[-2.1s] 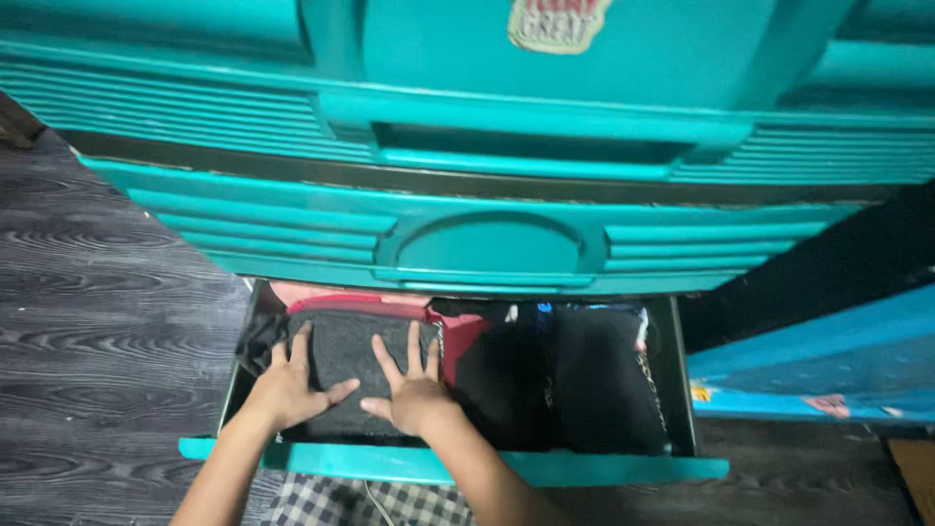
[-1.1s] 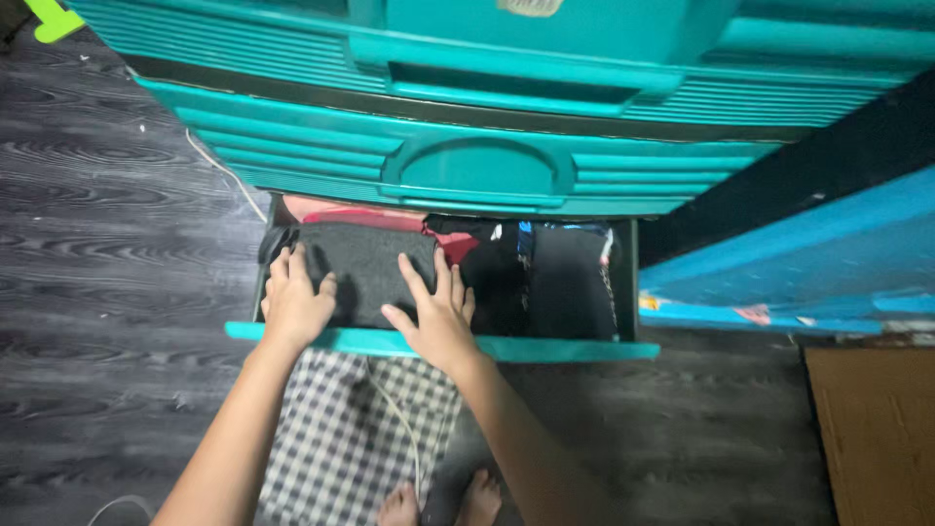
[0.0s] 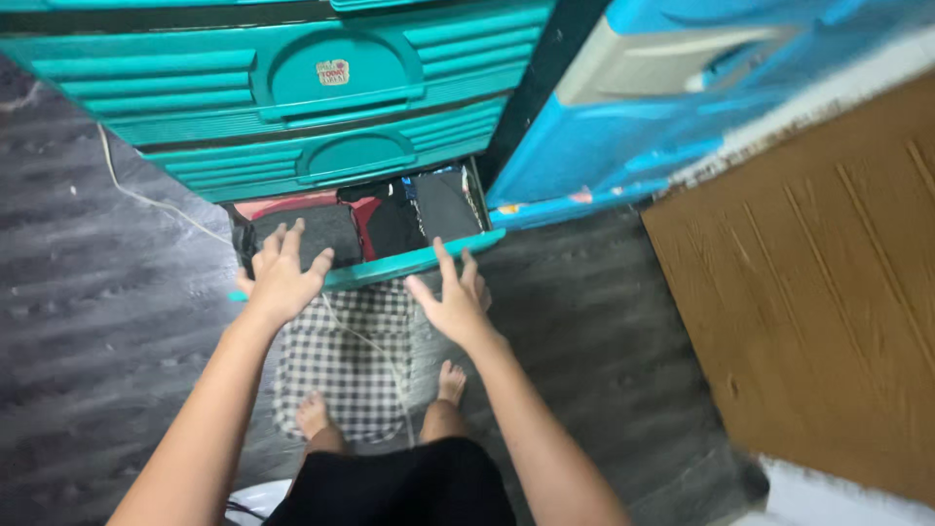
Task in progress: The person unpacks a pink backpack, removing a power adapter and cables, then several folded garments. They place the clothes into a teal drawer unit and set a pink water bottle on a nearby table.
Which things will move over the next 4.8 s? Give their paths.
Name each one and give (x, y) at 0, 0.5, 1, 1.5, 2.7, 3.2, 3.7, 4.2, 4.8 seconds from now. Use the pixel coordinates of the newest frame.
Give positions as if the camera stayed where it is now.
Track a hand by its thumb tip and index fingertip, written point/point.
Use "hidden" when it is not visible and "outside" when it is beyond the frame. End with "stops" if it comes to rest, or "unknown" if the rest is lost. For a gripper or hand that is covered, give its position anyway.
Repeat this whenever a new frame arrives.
left hand: (331, 256)/(298, 219) (289, 282)/(281, 231) (252, 266)/(257, 211) outside/(57, 175) outside outside outside outside outside
right hand: (410, 289)/(438, 243) (375, 320)/(431, 283) (332, 303)/(401, 271) (33, 261)/(158, 250) outside outside outside outside outside

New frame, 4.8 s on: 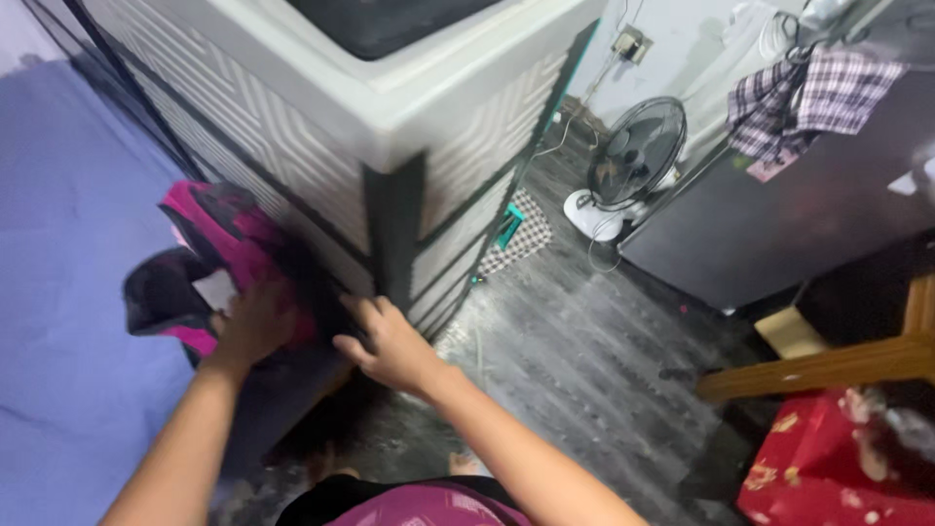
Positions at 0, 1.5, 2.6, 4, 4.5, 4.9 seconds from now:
pink and black backpack: (222, 270) (181, 276) (203, 279) (191, 274) (178, 254) (178, 254)
folded clothes stack with off-white, red and navy garments: (216, 289) (216, 289) (216, 289) (204, 292) (151, 318) (152, 321)
left hand: (295, 316)/(281, 281) (218, 284)/(230, 239) (215, 268)/(223, 246) (196, 294)/(218, 276) (178, 292)/(200, 305) (169, 323)/(185, 329)
right hand: (339, 345)/(347, 298) (251, 340)/(258, 307) (250, 312)/(277, 297) (234, 301)/(248, 299) (154, 356)/(159, 320) (141, 363)/(162, 318)

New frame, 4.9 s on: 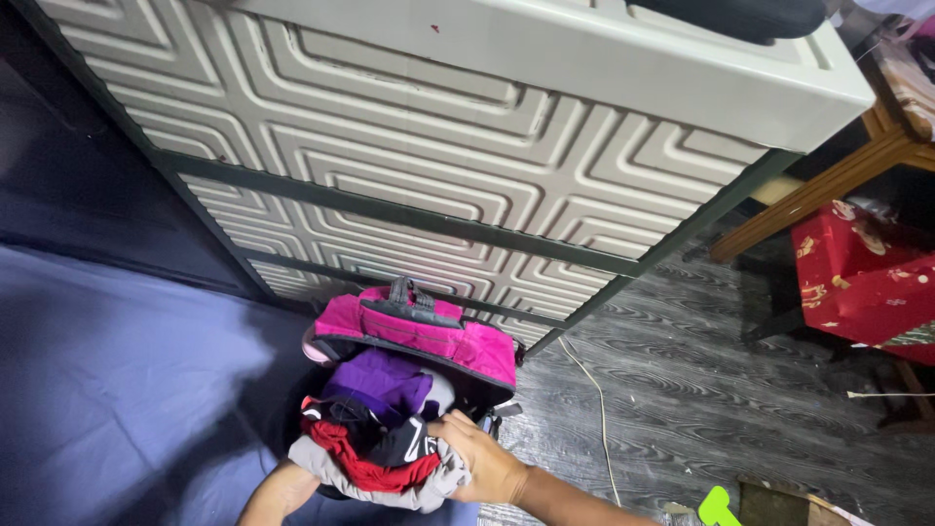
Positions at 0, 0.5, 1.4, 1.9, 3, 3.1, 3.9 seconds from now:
folded clothes stack with off-white, red and navy garments: (377, 446) (378, 441) (391, 457) (462, 464) (715, 405) (737, 399) (782, 234)
left hand: (341, 444)/(356, 441) (333, 464)/(351, 430) (348, 450)/(363, 428) (372, 443)/(418, 431) (761, 366)/(702, 343) (785, 355)/(724, 335) (822, 162)/(790, 177)
right hand: (439, 487)/(425, 431) (426, 460)/(424, 402) (450, 436)/(423, 444) (546, 446)/(510, 410) (883, 404)/(800, 384) (905, 393)/(821, 375) (912, 194)/(850, 202)

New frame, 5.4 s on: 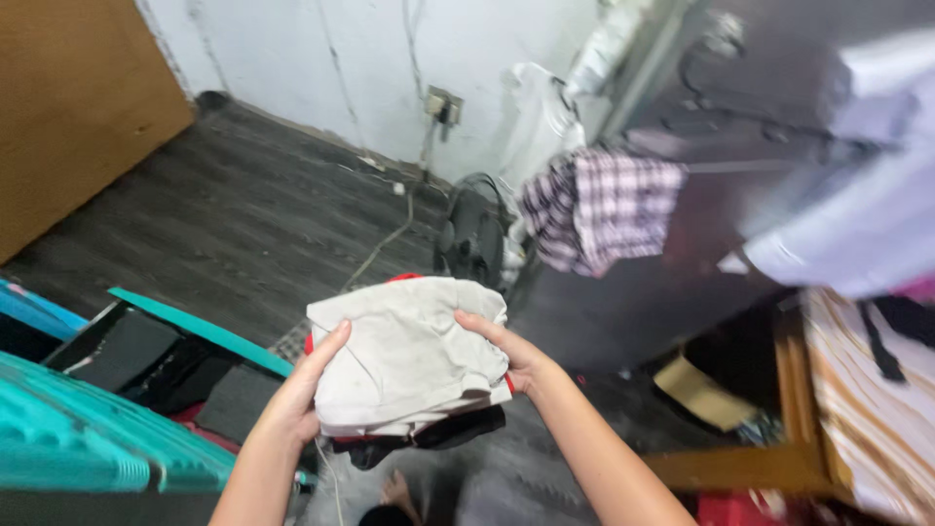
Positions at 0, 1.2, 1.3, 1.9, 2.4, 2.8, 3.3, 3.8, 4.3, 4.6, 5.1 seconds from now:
folded clothes stack with off-white, red and navy garments: (409, 362) (279, 309) (277, 310) (242, 341) (203, 362) (177, 355) (172, 376) (176, 378) stops
left hand: (345, 326)/(370, 327) (215, 298)/(240, 300) (214, 304)/(238, 303) (186, 356)/(180, 360) (156, 386)/(134, 391) (163, 368)/(133, 368) (190, 375)/(162, 366) (197, 387)/(161, 394) (191, 386)/(154, 399) (190, 382)/(160, 388) (194, 381)/(164, 383)
right hand: (459, 320)/(436, 320) (310, 271)/(297, 283) (306, 271)/(292, 282) (260, 308)/(249, 312) (227, 333)/(218, 335) (206, 330)/(192, 335) (185, 358)/(174, 350) (190, 382)/(173, 361) (203, 382)/(206, 354) (204, 379)/(206, 350) (201, 378)/(195, 357)

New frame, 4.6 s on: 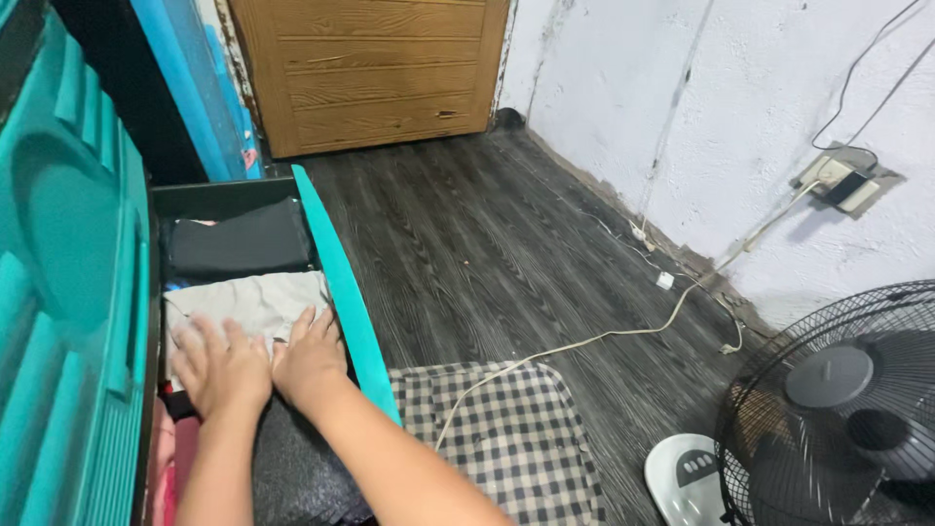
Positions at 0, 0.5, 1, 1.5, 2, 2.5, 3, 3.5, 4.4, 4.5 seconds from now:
folded clothes stack with off-white, red and navy garments: (248, 321) (247, 323) (261, 317) (260, 320) (259, 317) (218, 285) (218, 285) (218, 285) hidden hidden
left hand: (261, 338)/(226, 318) (266, 341)/(238, 315) (291, 326)/(265, 308) (295, 329)/(261, 310) (288, 341)/(253, 306) (328, 310)/(283, 237) (81, 403)/outside unknown
right hand: (274, 346)/(313, 308) (265, 339)/(291, 306) (296, 328)/(310, 298) (306, 328)/(323, 298) (285, 329)/(289, 285) (326, 315)/(364, 238) outside/(641, 231) unknown

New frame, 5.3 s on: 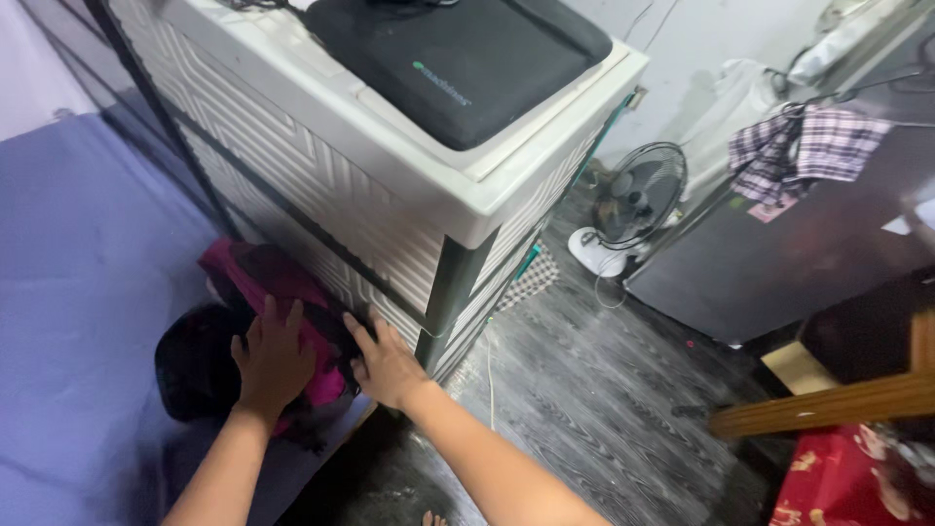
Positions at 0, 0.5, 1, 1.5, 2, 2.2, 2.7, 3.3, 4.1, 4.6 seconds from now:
pink and black backpack: (263, 339) (257, 329) (248, 332) (283, 352) (292, 355) (281, 350) (225, 317) (180, 308) outside outside
folded clothes stack with light gray, maroon and floral garments: (260, 361) (260, 361) (260, 361) (260, 361) (277, 362) (268, 356) (198, 329) (142, 357) (56, 322) (75, 358)
left hand: (310, 348)/(296, 303) (290, 333)/(303, 281) (247, 336)/(267, 311) (264, 338)/(263, 320) (294, 355)/(273, 345) (282, 345)/(274, 347) (217, 308)/(239, 311) (144, 345)/(165, 360) (64, 325)/(106, 335) (142, 330)/(201, 334)
right hand: (355, 365)/(348, 312) (301, 356)/(313, 329) (308, 329)/(320, 355) (318, 366)/(337, 353) (328, 381)/(342, 373) (326, 371)/(339, 366) (302, 333)/(287, 341) (291, 318)/(288, 317) (173, 334)/(186, 319) (328, 331)/(321, 316)

